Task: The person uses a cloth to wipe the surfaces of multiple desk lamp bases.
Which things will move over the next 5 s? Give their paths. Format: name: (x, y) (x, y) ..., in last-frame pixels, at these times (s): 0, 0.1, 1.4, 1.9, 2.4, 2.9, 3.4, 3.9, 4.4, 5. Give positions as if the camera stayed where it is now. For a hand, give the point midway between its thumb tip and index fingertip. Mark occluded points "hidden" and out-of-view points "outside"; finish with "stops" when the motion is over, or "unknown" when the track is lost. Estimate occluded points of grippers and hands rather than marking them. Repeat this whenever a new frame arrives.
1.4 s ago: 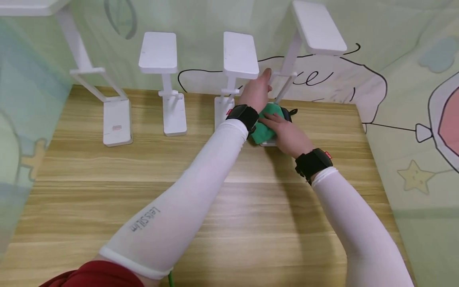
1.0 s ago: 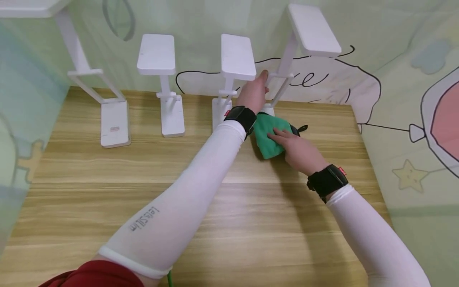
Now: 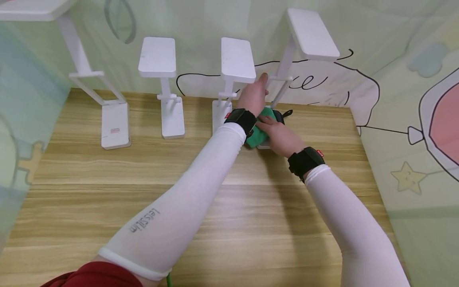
green cleaning cloth: (261, 128) (263, 127) (262, 142) (262, 129) (271, 132) (259, 145) (264, 127) (274, 140) (259, 148) (266, 127)
right hand: (265, 131) (267, 129) (273, 145) (268, 130) (283, 139) (267, 148) (271, 128) (286, 145) (270, 151) (272, 129)

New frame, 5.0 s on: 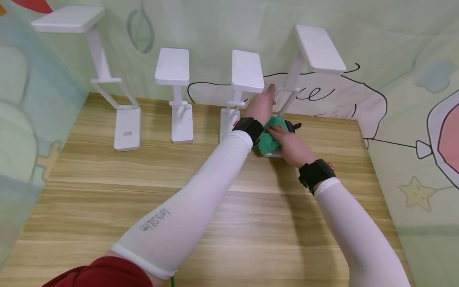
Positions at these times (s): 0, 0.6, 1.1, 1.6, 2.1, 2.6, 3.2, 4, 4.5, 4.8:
green cleaning cloth: (273, 135) (273, 150) (268, 139) (276, 133) (276, 148) (263, 146) (272, 136) (268, 156) (264, 138) (269, 135)
right hand: (278, 137) (283, 155) (275, 141) (283, 136) (288, 154) (272, 148) (278, 139) (279, 160) (269, 141) (274, 135)

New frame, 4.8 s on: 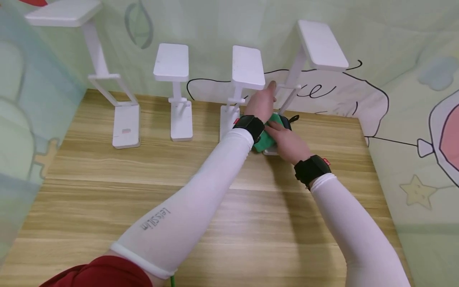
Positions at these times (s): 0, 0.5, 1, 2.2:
green cleaning cloth: (269, 133) (277, 139) (264, 144) hidden
right hand: (274, 133) (288, 144) (274, 146) unknown

